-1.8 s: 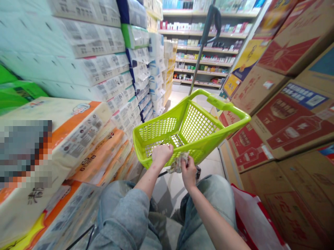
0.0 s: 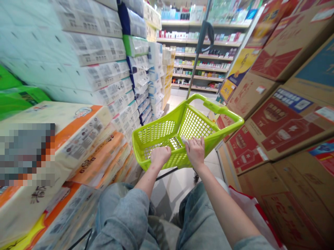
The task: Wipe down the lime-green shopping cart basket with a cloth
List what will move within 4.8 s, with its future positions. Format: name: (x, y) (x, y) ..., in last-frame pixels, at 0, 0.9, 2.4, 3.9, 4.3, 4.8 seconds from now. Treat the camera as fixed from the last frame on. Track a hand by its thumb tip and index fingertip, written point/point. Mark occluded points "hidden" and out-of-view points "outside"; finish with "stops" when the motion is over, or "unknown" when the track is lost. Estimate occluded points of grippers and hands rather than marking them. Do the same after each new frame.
lime-green shopping cart: (181, 133) (182, 135) (178, 137) (185, 140) (185, 139) (183, 138)
small whitish cloth: (185, 141) (191, 138) (183, 148) (179, 170) (192, 150) (183, 150)
left hand: (167, 147)/(165, 153) (166, 147)/(162, 155) (173, 161)/(168, 167) (176, 161)/(172, 166) (176, 161)/(172, 166) (162, 153)/(157, 157)
right hand: (185, 143)/(185, 142) (193, 139)/(196, 143) (184, 144)/(187, 151) (185, 172)/(180, 172) (194, 150)/(194, 155) (184, 151)/(183, 150)

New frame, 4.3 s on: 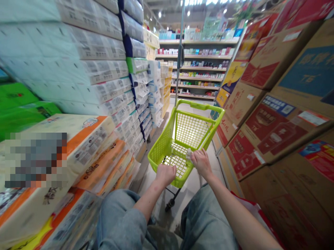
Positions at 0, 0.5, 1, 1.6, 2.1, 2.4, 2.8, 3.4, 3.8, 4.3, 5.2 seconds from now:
lime-green shopping cart: (183, 144) (181, 143) (180, 144) (182, 145) (181, 147) (179, 147) (178, 148) (179, 147) (176, 146) stops
small whitish cloth: (189, 155) (181, 155) (173, 168) (187, 157) (193, 156) (191, 156) (190, 168) (196, 162) (191, 162) (191, 161) (194, 170)
left hand: (175, 166)/(171, 171) (161, 158)/(157, 163) (162, 159)/(158, 165) (170, 164)/(166, 170) (177, 171)/(171, 177) (171, 170)/(166, 175) (172, 170)/(167, 177) (178, 170)/(173, 176) (176, 169)/(169, 177) (185, 181)/(174, 185) (188, 182)/(174, 185)
right hand: (192, 155)/(192, 159) (182, 156)/(181, 155) (176, 173)/(172, 168) (191, 158)/(187, 157) (197, 158)/(192, 157) (195, 157)/(190, 156) (194, 168)/(189, 168) (199, 161)/(194, 162) (196, 162)/(191, 163) (195, 160)/(190, 161) (199, 171)/(193, 170)

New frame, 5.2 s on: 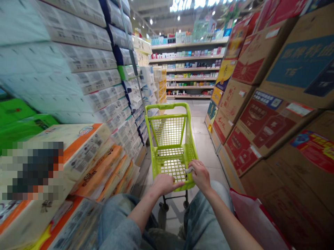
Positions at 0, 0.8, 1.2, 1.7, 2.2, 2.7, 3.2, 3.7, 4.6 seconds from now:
small whitish cloth: (189, 169) (190, 171) (193, 166) (194, 164) (192, 166) (188, 168) (185, 172) stops
left hand: (183, 182)/(171, 186) (184, 177)/(172, 183) (185, 176)/(173, 182) (186, 175)/(174, 180) (185, 177)/(173, 180) (184, 176)/(172, 180) (184, 176)/(173, 179) (183, 176)/(173, 179) (162, 161)/(160, 166)
right hand: (194, 170)/(188, 169) (195, 173)/(190, 171) (196, 167)/(191, 165) (197, 165)/(192, 163) (197, 168)/(191, 166) (193, 169)/(187, 167) (189, 175)/(184, 169) (188, 173)/(184, 170) (187, 170)/(185, 171)

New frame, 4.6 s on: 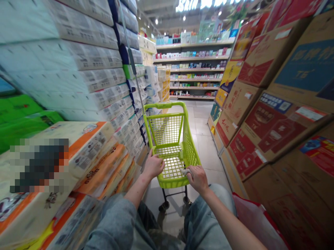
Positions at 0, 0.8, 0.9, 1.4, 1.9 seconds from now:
small whitish cloth: (186, 172) (192, 164) stops
left hand: (165, 161)/(162, 166) (176, 168)/(172, 174) stops
right hand: (189, 172)/(187, 173) (196, 164)/(195, 167) stops

